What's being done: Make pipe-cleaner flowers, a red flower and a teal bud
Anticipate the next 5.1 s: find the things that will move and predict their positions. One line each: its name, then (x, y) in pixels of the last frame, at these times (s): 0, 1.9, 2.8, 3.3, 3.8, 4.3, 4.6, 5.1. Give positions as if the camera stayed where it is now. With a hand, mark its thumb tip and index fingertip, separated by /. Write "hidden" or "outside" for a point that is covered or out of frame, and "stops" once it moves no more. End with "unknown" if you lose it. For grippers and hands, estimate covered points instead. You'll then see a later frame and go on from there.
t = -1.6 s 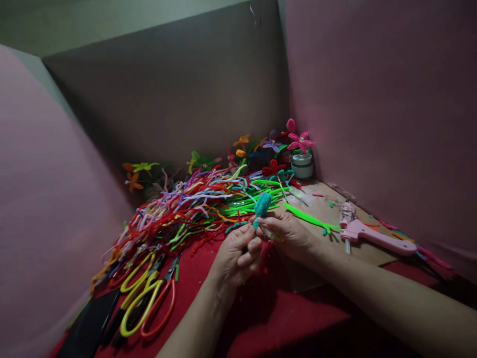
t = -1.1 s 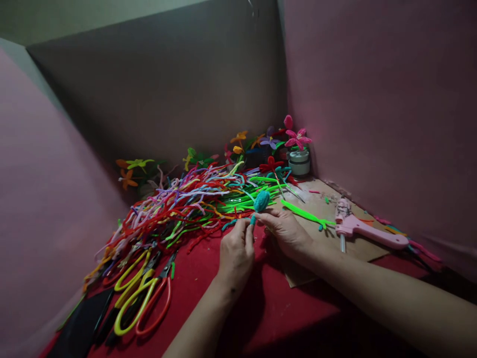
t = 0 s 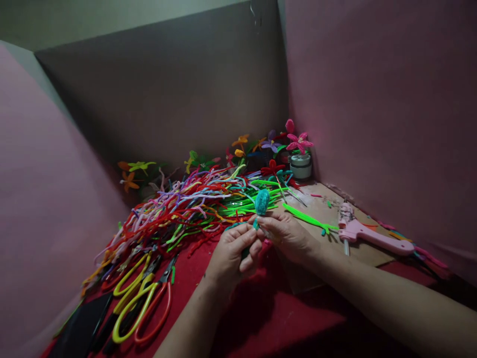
left hand: (257, 229)/(260, 238) (257, 232)/(257, 228) (252, 233)/(256, 234) (255, 229)/(255, 237) (256, 228)/(256, 234) (257, 231)/(257, 240) (254, 229)/(257, 234) (255, 229)/(256, 242)

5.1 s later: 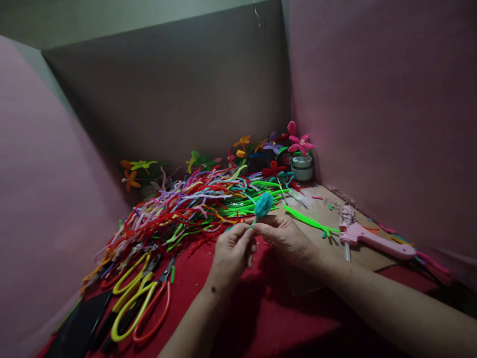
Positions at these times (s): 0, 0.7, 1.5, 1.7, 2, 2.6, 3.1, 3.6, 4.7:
small roll of clear tape: hidden (270, 236) (266, 238) (265, 238) (264, 239) (264, 237) (263, 236) hidden (261, 236)
left hand: (256, 230)/(257, 243) (259, 234)/(260, 233) (261, 234)/(258, 247) (256, 229)/(258, 243) (254, 231)/(259, 240) (256, 232)/(259, 245) (253, 229)/(257, 237) (257, 235)/(260, 237) (252, 228)/(254, 240)
right hand: (255, 227)/(254, 235) (258, 225)/(257, 223) (257, 223)/(253, 224) (254, 228)/(256, 233) (256, 227)/(251, 229) (256, 223)/(252, 219) (256, 225)/(254, 225) (258, 223)/(257, 224) (250, 223)/(243, 221)

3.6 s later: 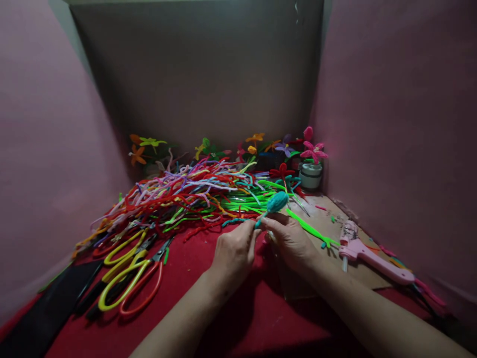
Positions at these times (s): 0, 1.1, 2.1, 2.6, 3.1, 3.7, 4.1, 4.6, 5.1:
teal pipe-cleaner bud with stem: (275, 205) (266, 200) (265, 201) (267, 200) (268, 201) (268, 204) (265, 203) (264, 203) (262, 198)
left hand: (260, 233)/(262, 235) (255, 225)/(255, 237) (255, 222)/(254, 235) (255, 223)/(256, 232) (261, 224)/(263, 239) (259, 232)/(259, 228) (254, 228)/(253, 240) (258, 225)/(254, 237) (257, 222)/(253, 233)
right hand: (263, 221)/(261, 222) (255, 220)/(247, 216) (255, 222)/(249, 217) (257, 220)/(251, 219) (258, 219)/(253, 218) (255, 221)/(254, 222) (254, 221)/(254, 225) (256, 220)/(254, 225) (261, 216)/(260, 215)

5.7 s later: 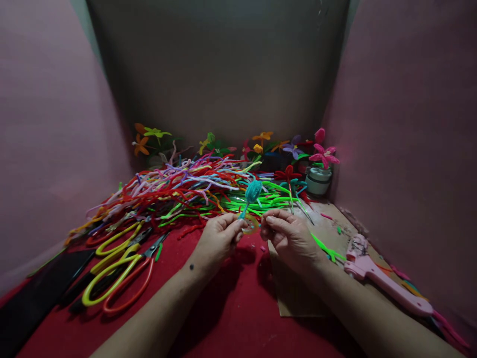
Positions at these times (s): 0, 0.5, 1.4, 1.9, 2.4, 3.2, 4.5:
teal pipe-cleaner bud with stem: (252, 194) (250, 193) (248, 191) (270, 205) (271, 205) (275, 208) (267, 247)
small roll of clear tape: (247, 226) (247, 226) (247, 226) (266, 242) (271, 243) hidden hidden
left hand: (250, 219)/(249, 228) (249, 219)/(247, 226) (245, 216)/(243, 224) (258, 230)/(251, 245) (255, 231)/(255, 240) (244, 217)/(251, 232) (273, 264)/(283, 253)
right hand: (267, 219)/(267, 217) (269, 214)/(274, 223) (253, 247)/(253, 255) (258, 227)/(255, 227) (257, 225)/(257, 233) (264, 225)/(257, 229) (264, 235)/(254, 238)

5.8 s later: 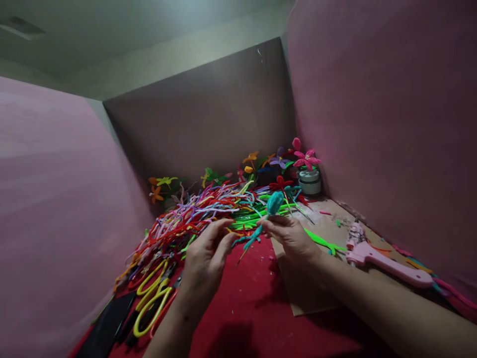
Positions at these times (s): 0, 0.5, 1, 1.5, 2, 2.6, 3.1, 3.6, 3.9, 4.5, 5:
teal pipe-cleaner bud with stem: (272, 208) (271, 209) (262, 211) (266, 214) (271, 217) (265, 214) (268, 213) (263, 211) stops
small roll of clear tape: hidden hidden (272, 249) (266, 247) (266, 247) (266, 247) (270, 244) (266, 244) (264, 244) (264, 243) hidden
left hand: (235, 236)/(236, 226) (262, 235)/(263, 233) (257, 233)/(255, 245) (257, 238)/(259, 247) (257, 239)/(260, 251) (257, 240)/(258, 249) (259, 236)/(260, 250) (255, 236)/(259, 245) (256, 240)/(258, 249) (256, 234)/(258, 246) (257, 239)/(260, 247)
right hand: (261, 223)/(260, 226) (260, 225)/(262, 232) (256, 233)/(256, 240) (257, 239)/(253, 233) (257, 235)/(256, 234) (256, 237)/(253, 233) (258, 233)/(259, 233) (259, 233)/(255, 231) (257, 236)/(251, 231) (258, 231)/(254, 233) (256, 235)/(259, 239)

